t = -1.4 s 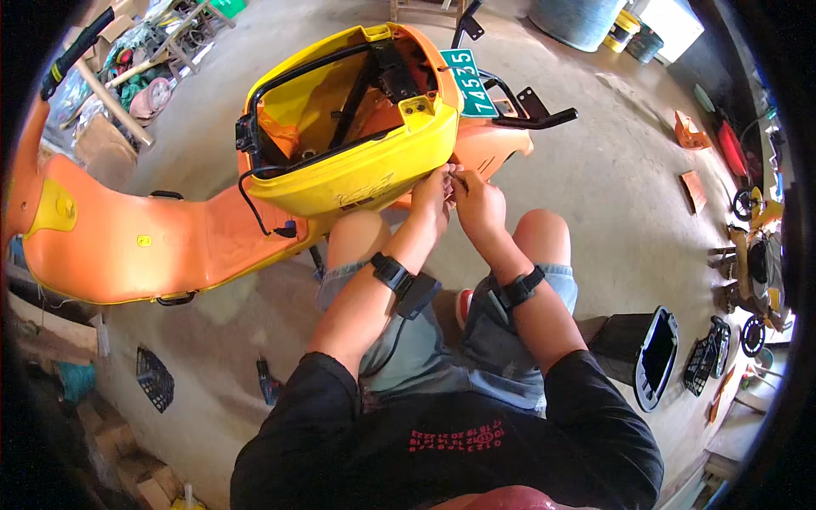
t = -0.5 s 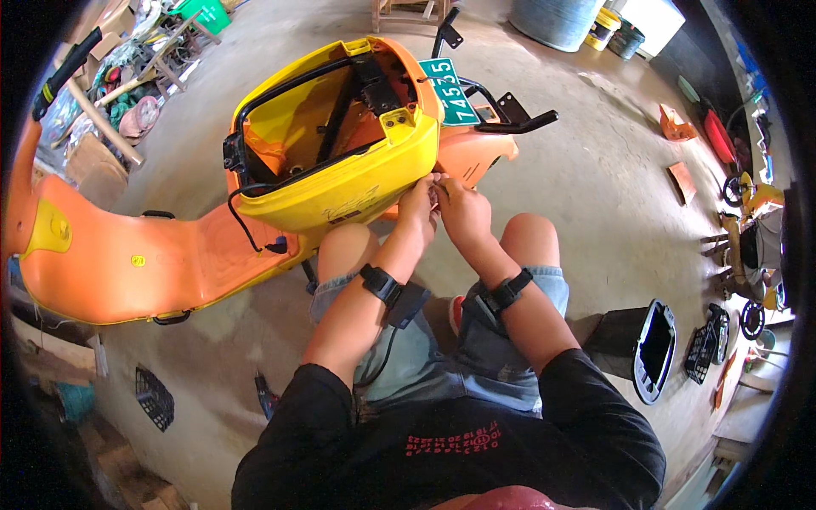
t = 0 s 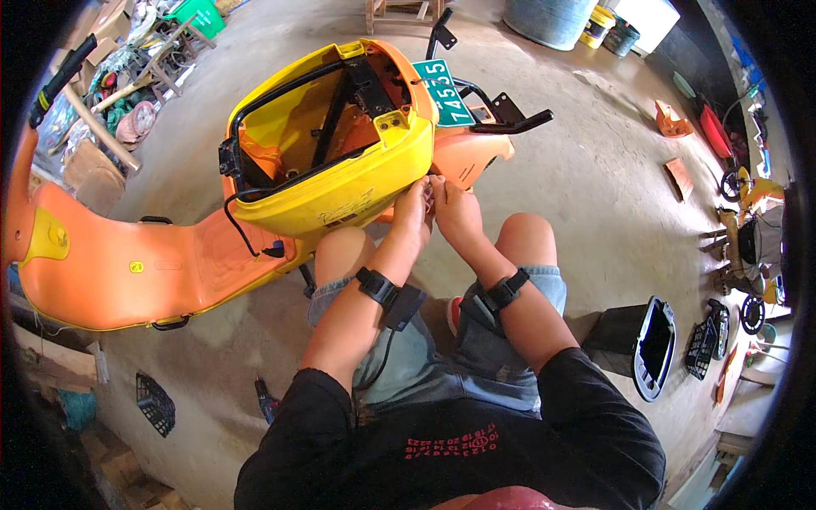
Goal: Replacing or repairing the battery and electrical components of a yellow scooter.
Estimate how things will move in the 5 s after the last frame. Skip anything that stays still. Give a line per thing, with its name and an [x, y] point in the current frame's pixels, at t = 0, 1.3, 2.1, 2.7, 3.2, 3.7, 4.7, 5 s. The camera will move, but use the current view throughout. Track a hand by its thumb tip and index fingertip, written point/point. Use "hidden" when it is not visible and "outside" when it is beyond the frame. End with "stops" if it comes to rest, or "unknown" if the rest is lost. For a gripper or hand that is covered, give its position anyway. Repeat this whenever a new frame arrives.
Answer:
small dark screwdriver bit: hidden hidden hidden hidden [464, 187] [449, 189] [430, 176] [426, 181]
left hand: [426, 177]/[432, 178] [426, 178]/[434, 178] [425, 177]/[434, 178] [426, 179]/[434, 180] [440, 188]/[452, 195] [428, 211]/[437, 219] [359, 241]/[362, 231] [316, 189]/[311, 171]
right hand: [436, 181]/[441, 195] [437, 185]/[441, 190] [435, 184]/[440, 195] [442, 182]/[446, 192] [453, 178]/[458, 191] [445, 189]/[447, 187] [441, 179]/[436, 175] [440, 176]/[432, 178]

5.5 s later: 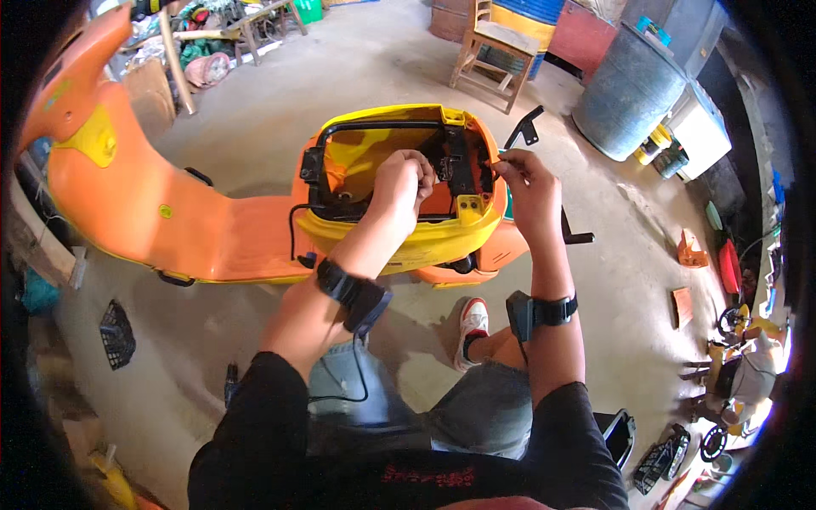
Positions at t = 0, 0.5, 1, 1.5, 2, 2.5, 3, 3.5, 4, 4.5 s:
small dark screwdriver bit: [492, 164] [498, 188] [502, 196] [495, 196] stops
left hand: [421, 174]/[421, 163] [423, 178]/[423, 171] [421, 180]/[422, 170] [423, 179]/[424, 169] [425, 178]/[424, 170] [426, 180]/[425, 172] [430, 183]/[432, 175] [430, 183]/[433, 177] stops
right hand: [502, 165]/[505, 159] [504, 183]/[504, 177] [510, 184]/[514, 180] [504, 188]/[508, 183] [505, 191]/[504, 187] [503, 184]/[495, 179] [507, 188]/[499, 173] [503, 190]/[503, 172] [506, 188]/[508, 173] [503, 184]/[500, 171]

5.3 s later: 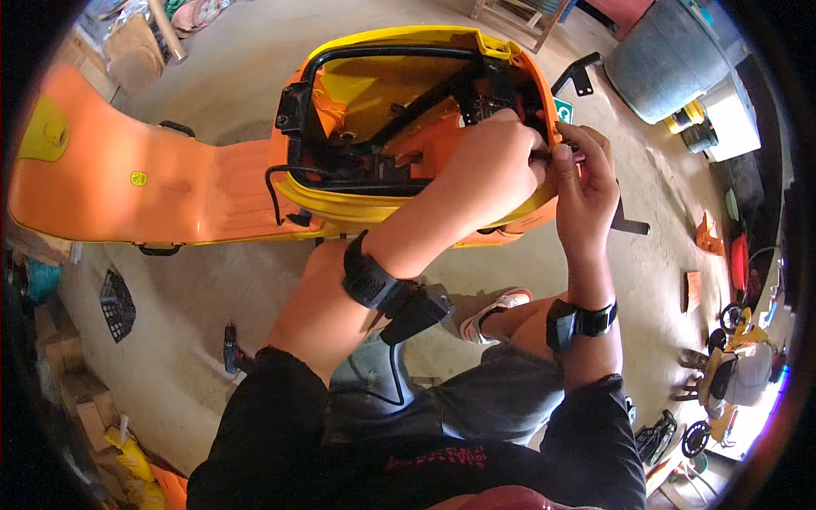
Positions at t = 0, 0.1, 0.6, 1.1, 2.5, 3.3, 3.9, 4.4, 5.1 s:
small dark screwdriver bit: [546, 156] [540, 152] [545, 150] [542, 153] [568, 128] [529, 55] stops
left hand: [543, 167]/[537, 150] [540, 167]/[534, 148] [535, 168]/[533, 151] [536, 162]/[533, 147] [420, 86]/[421, 102] [438, 90]/[443, 101] [448, 91]/[451, 101] stops
right hand: [559, 145]/[560, 128] [555, 148]/[557, 131] [563, 136]/[554, 124] [557, 146]/[558, 131] [587, 122]/[583, 119] [537, 45]/[544, 44] [534, 45]/[537, 38] [533, 43]/[532, 44] [524, 51]/[548, 66]

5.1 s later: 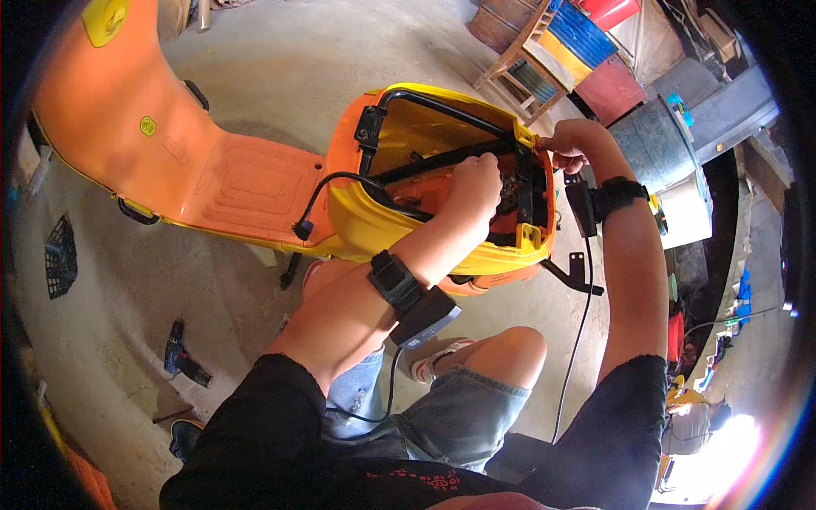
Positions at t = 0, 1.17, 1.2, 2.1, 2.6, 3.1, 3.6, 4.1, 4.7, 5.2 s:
right hand: [542, 142]/[555, 158] [553, 150]/[560, 151] [553, 151]/[562, 154] [554, 148]/[560, 154] [553, 142]/[561, 157] [550, 137]/[557, 149] [550, 142]/[547, 142] [547, 136]/[554, 159] [547, 151]/[552, 153] [543, 140]/[553, 146]

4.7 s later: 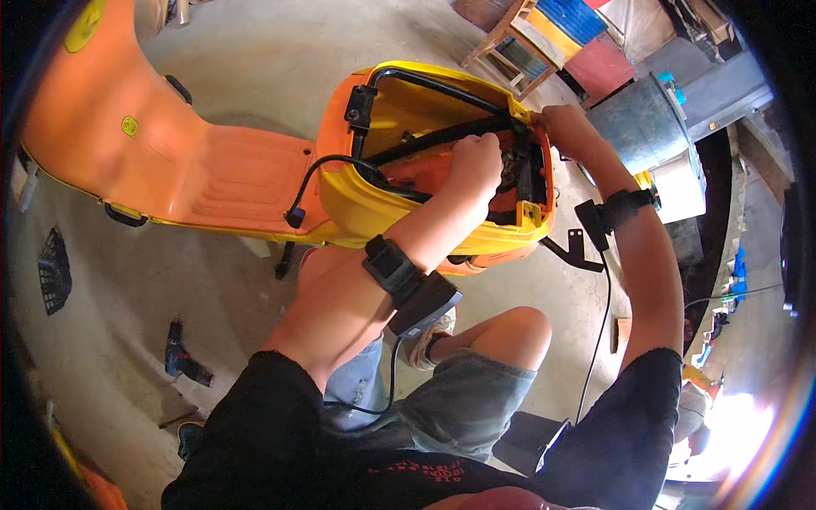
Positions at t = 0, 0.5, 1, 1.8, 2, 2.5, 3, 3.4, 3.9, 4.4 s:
right hand: [542, 127]/[548, 129] [538, 117]/[548, 122] [541, 128]/[548, 128] [542, 115]/[546, 119] [542, 112]/[549, 119] [546, 113]/[554, 118] [540, 107]/[548, 118] [543, 118]/[551, 127] [540, 117]/[542, 113] [540, 116]/[542, 121]

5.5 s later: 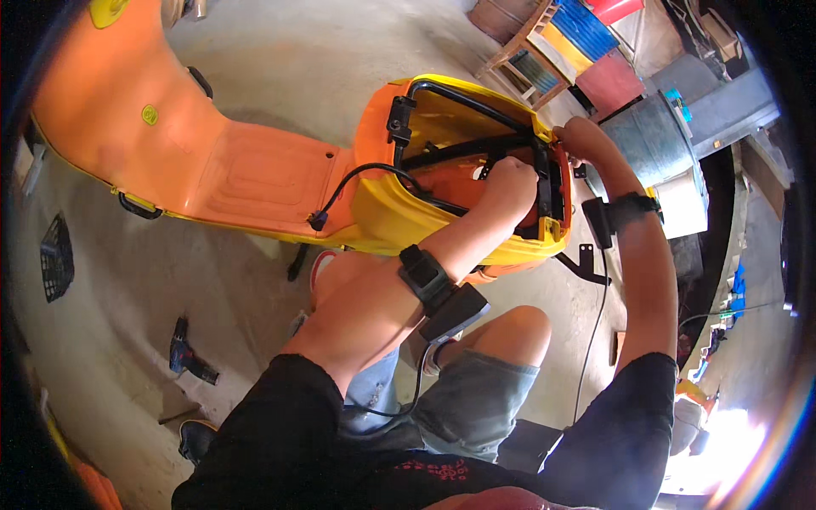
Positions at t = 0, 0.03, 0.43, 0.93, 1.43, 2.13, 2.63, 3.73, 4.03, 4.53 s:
small dark screwdriver bit: hidden hidden hidden [562, 191] [557, 235] hidden hidden hidden hidden hidden
left hand: [528, 171]/[531, 176] [527, 170]/[530, 175] [523, 170]/[528, 175] [513, 148]/[526, 166] [545, 199]/[549, 214] [555, 103]/[530, 118] [557, 120]/[530, 109] [553, 134]/[543, 120] stops
right hand: [558, 138]/[567, 142] [559, 138]/[566, 140] [552, 131]/[561, 135] [562, 201]/[553, 196] [555, 239]/[562, 229] [537, 226]/[546, 216] [530, 229]/[540, 219] [536, 234]/[542, 224] [532, 236]/[538, 224] [529, 234]/[535, 221]

